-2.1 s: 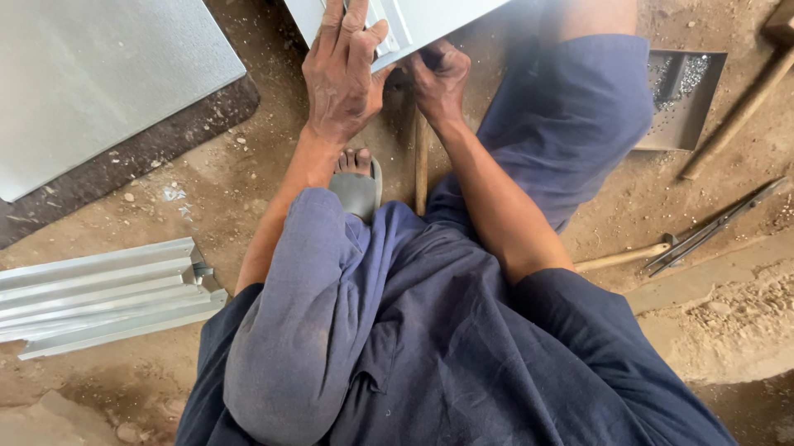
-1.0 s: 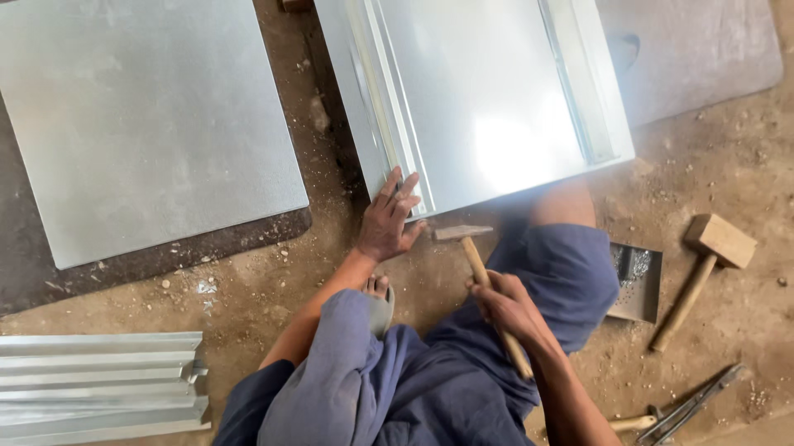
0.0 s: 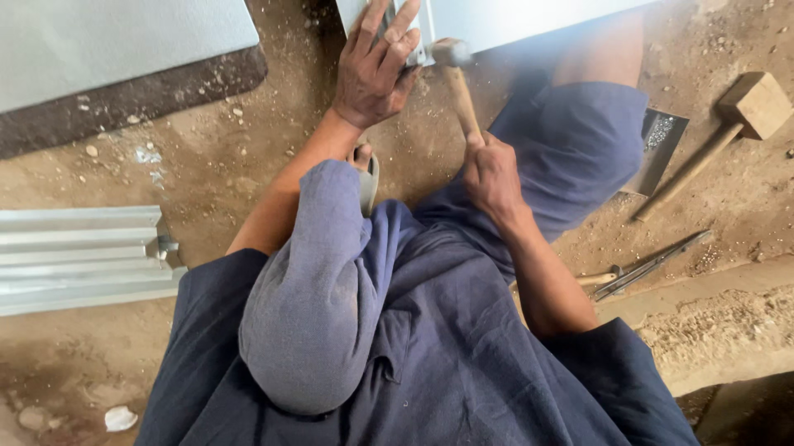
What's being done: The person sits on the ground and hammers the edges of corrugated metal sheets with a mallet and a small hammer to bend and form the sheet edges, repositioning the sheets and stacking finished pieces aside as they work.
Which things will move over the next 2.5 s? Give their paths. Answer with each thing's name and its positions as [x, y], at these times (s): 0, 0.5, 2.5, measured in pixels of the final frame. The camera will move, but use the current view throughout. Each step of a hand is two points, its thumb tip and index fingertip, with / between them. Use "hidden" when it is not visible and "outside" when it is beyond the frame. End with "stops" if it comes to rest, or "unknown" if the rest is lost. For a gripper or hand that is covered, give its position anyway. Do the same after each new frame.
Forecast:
galvanized metal panel with two ribs: [478, 20] [478, 13] outside
small steel hammer with wooden handle: [468, 114] [483, 111] [453, 149]
left hand: [418, 65]/[413, 37] [411, 68]/[407, 41] outside
right hand: [478, 141]/[473, 156] [491, 134]/[474, 174] [576, 121]/[572, 132]

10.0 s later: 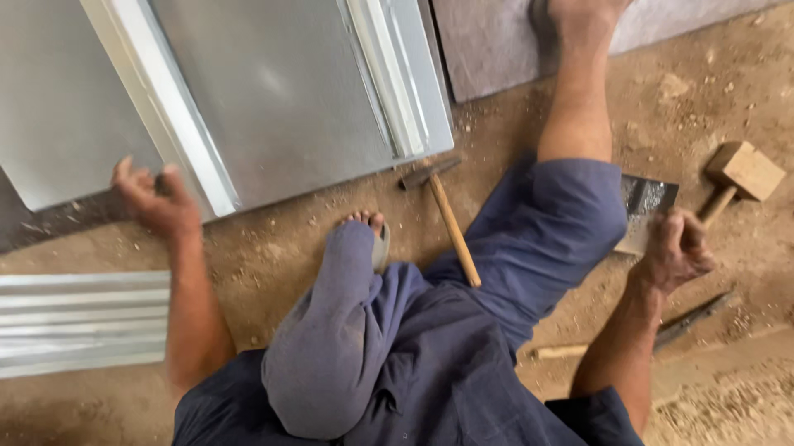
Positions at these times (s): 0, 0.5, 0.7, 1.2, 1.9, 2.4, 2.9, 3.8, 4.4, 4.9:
galvanized metal panel with two ribs: [279, 93] [283, 123] [285, 119] [279, 132] [282, 125] [287, 132] [296, 144] stops
small steel hammer with wooden handle: [449, 221] [449, 221] [449, 221] [449, 221] [476, 164] [461, 130] [469, 156] [474, 159] [550, 177] [508, 152]
left hand: [174, 163]/[131, 155] [395, 141]/[413, 130] [395, 135]/[417, 122] [399, 133]/[418, 115] [402, 146]/[420, 132] [418, 153]/[424, 137] stops
right hand: [677, 214]/[665, 215] [443, 180]/[441, 178] [438, 168]/[439, 164] [454, 161]/[458, 174] [483, 190]/[479, 212] [466, 169]/[466, 181] [461, 177]/[462, 185] [467, 173]/[461, 171] [498, 180]/[484, 178] [458, 181]/[468, 190]

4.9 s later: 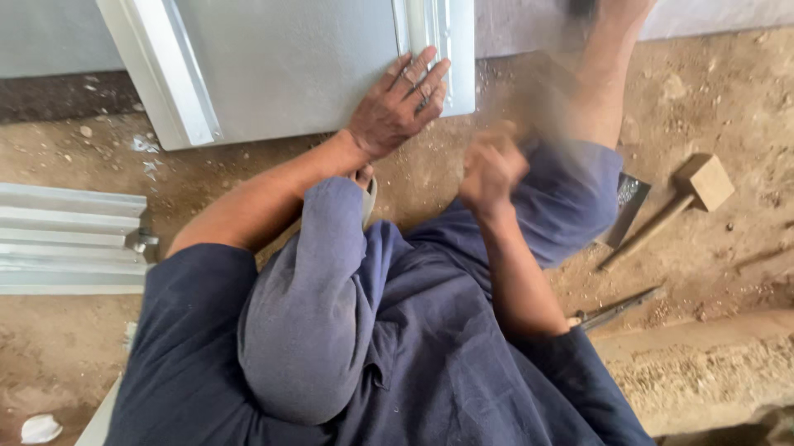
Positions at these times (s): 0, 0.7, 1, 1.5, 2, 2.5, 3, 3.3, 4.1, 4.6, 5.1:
galvanized metal panel with two ribs: [295, 64] [284, 19] [310, 28] outside [340, 33] [315, 70] [317, 72] [318, 43] [318, 60] [318, 55] [323, 71]
small steel hammer with wooden handle: [533, 124] [446, 180] [446, 180] [446, 180] [446, 180] [446, 180] [446, 180] [446, 180] [458, 180] [494, 138] [468, 114]
left hand: [429, 102]/[432, 90] [402, 93]/[444, 98] [430, 105]/[471, 107] [433, 93]/[474, 84] [420, 113]/[432, 105] [420, 116]/[431, 110] [417, 117]/[429, 111] [422, 107]/[444, 108] [422, 114]/[441, 114] [425, 117]/[440, 115] [433, 120]/[442, 113]
right hand: [475, 145]/[479, 156] [519, 165]/[532, 153] [616, 188]/[614, 186] outside [612, 125]/[615, 122] [452, 150]/[448, 150] [448, 152]/[448, 145] [440, 135]/[442, 128] [440, 213]/[447, 207] [488, 180]/[475, 205] [468, 158]/[466, 182]

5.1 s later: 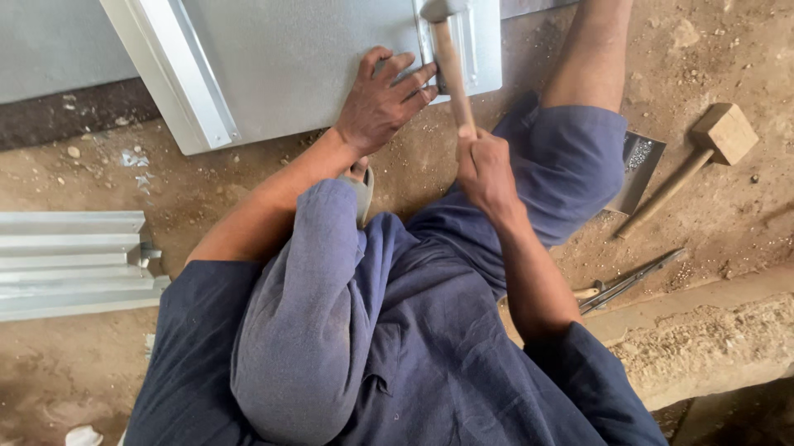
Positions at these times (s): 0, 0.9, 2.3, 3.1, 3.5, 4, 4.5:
galvanized metal panel with two ribs: [304, 59] [306, 61] outside [423, 79] [514, 52] [473, 14] outside
small steel hammer with wooden handle: [457, 89] [487, 117] [441, 155] [422, 171] stops
left hand: [423, 99]/[432, 91] [420, 100]/[429, 89] [125, 48]/[79, 8] [199, 51]/[195, 83] outside outside/[343, 18] outside/[340, 10]
right hand: [464, 137]/[464, 162] [501, 155]/[474, 175] [409, 166]/[424, 154] [531, 106]/[523, 128] [663, 74]/[663, 73] [592, 166]/[599, 158] [587, 167]/[582, 161]

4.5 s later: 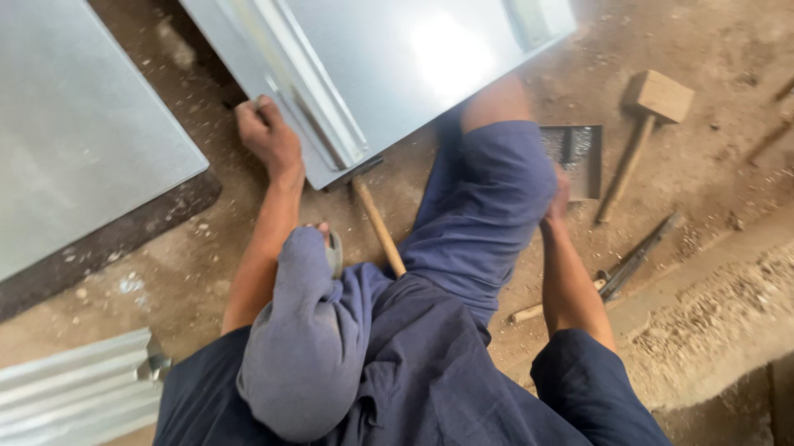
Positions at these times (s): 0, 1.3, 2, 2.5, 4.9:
galvanized metal panel with two ribs: [378, 62] [366, 75] [397, 102] [412, 104] hidden
small steel hammer with wooden handle: [375, 219] [375, 219] [428, 217] [385, 139] [417, 76]
left hand: [260, 96]/[268, 114] [320, 115]/[325, 87] [344, 154]/[360, 156] [346, 155]/[357, 153] unknown
right hand: [539, 168]/[534, 163] [347, 96]/[339, 82] [452, 251]/[448, 248] [399, 166]/[405, 176] [427, 128]/[433, 143]

